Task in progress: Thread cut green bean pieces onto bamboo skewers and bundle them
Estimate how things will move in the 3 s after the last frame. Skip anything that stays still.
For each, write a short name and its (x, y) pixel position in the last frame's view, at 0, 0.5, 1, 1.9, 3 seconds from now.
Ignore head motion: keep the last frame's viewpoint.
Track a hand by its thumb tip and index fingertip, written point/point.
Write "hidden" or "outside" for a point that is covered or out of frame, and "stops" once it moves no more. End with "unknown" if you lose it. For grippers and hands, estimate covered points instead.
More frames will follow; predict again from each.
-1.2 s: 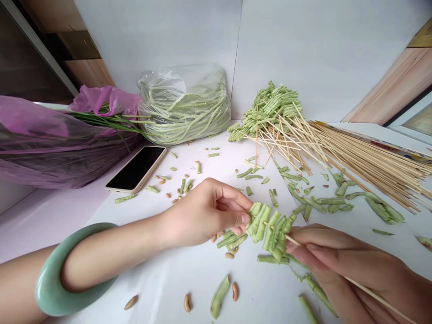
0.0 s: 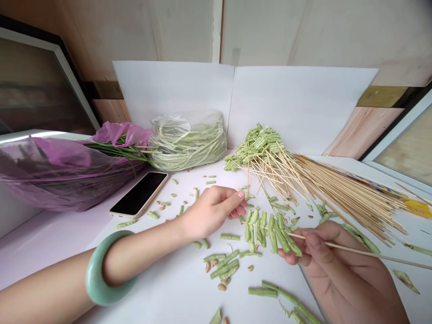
bamboo skewer loaded with green bean pieces: (304, 238) (298, 229) (280, 198) (279, 197) hidden
left hand: (249, 195)/(247, 213) (258, 223)/(244, 217) (237, 199)/(227, 197) (230, 189)/(223, 191) (215, 186)/(215, 188)
right hand: (309, 235)/(300, 243) (309, 229)/(302, 228) (348, 204)/(341, 201) (342, 203)/(330, 202) unknown

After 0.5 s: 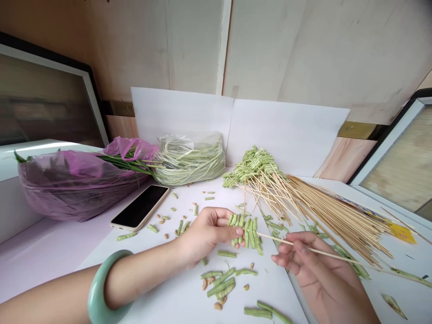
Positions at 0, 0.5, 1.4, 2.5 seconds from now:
bamboo skewer loaded with green bean pieces: (287, 242) (273, 215) (273, 215) hidden
left hand: (253, 235)/(241, 231) (236, 214)/(226, 213) (229, 204)/(222, 207) (215, 201)/(214, 204)
right hand: (296, 243)/(291, 242) (332, 223)/(327, 221) (329, 223)/(319, 222) unknown

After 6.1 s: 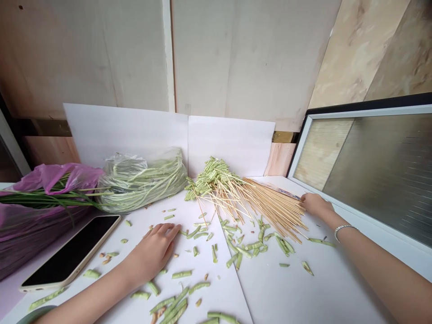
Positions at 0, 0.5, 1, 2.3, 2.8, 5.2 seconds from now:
yellow and blue plastic skewer package: (292, 195) (290, 187) (292, 191) (297, 199) (295, 197) (295, 205)
right hand: (299, 201)/(302, 199) (307, 183)/(308, 183) (305, 188)/(306, 188) (315, 208)/(318, 208) (314, 208)/(317, 207) (372, 213)/(377, 213)

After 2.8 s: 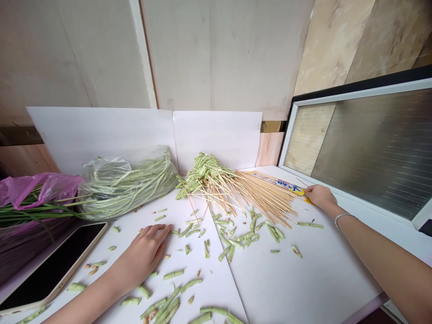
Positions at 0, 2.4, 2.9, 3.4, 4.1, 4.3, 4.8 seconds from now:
thin bamboo skewer: hidden (327, 237) (326, 225) (305, 206) (212, 279) (212, 281) (214, 292)
short cut green bean piece: hidden hidden hidden (170, 228) (174, 246) (173, 246) (181, 251)
left hand: (162, 239)/(172, 226) (161, 243)/(172, 230) (160, 243)/(166, 244) (162, 234)/(173, 226) (173, 261)/(179, 247) (174, 259)/(179, 250) (181, 263)/(185, 256)
right hand: (302, 193)/(305, 192) (345, 195)/(351, 194) (343, 221)/(328, 209) (342, 191)/(315, 215) (204, 276)/(187, 276) (205, 275)/(187, 279) (203, 277)/(183, 280)

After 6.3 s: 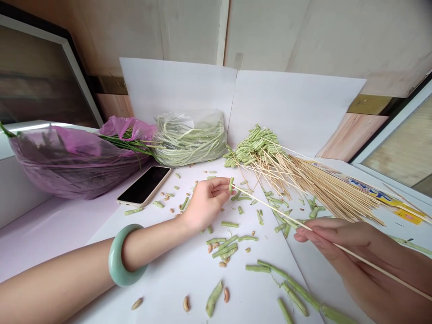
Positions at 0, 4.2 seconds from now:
thin bamboo skewer: (311, 230) (326, 249)
short cut green bean piece: (232, 184) (273, 240)
left hand: (232, 192)/(237, 186) (245, 236)/(241, 250)
right hand: (316, 236)/(310, 235) (326, 246)/(313, 249)

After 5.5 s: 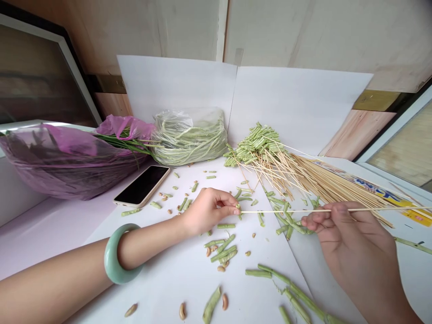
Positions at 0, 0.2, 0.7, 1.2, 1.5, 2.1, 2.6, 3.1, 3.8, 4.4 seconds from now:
thin bamboo skewer: (327, 211) (324, 211) (320, 211) (321, 215) (322, 216) (322, 216) (320, 211) (318, 212) (313, 213) (307, 217)
short cut green bean piece: (239, 212) (239, 208) (235, 203) (236, 214) (236, 218) (236, 206) (236, 188) (236, 195) (235, 194) (242, 204)
left hand: (242, 211)/(240, 215) (242, 206)/(239, 208) (242, 203)/(236, 203) (247, 212)/(239, 210) (247, 217)/(240, 215) (244, 197)/(239, 205) (239, 194)/(232, 186) (239, 201)/(233, 192) (237, 197)/(230, 192) (243, 204)/(239, 198)
right hand: (332, 201)/(333, 210) (326, 202)/(331, 213) (321, 208)/(319, 209) (323, 213)/(327, 222) (319, 212)/(320, 216) (325, 213)/(328, 219) (323, 211)/(328, 219) (317, 211)/(324, 216) (315, 212)/(323, 217) (314, 220)/(317, 223)

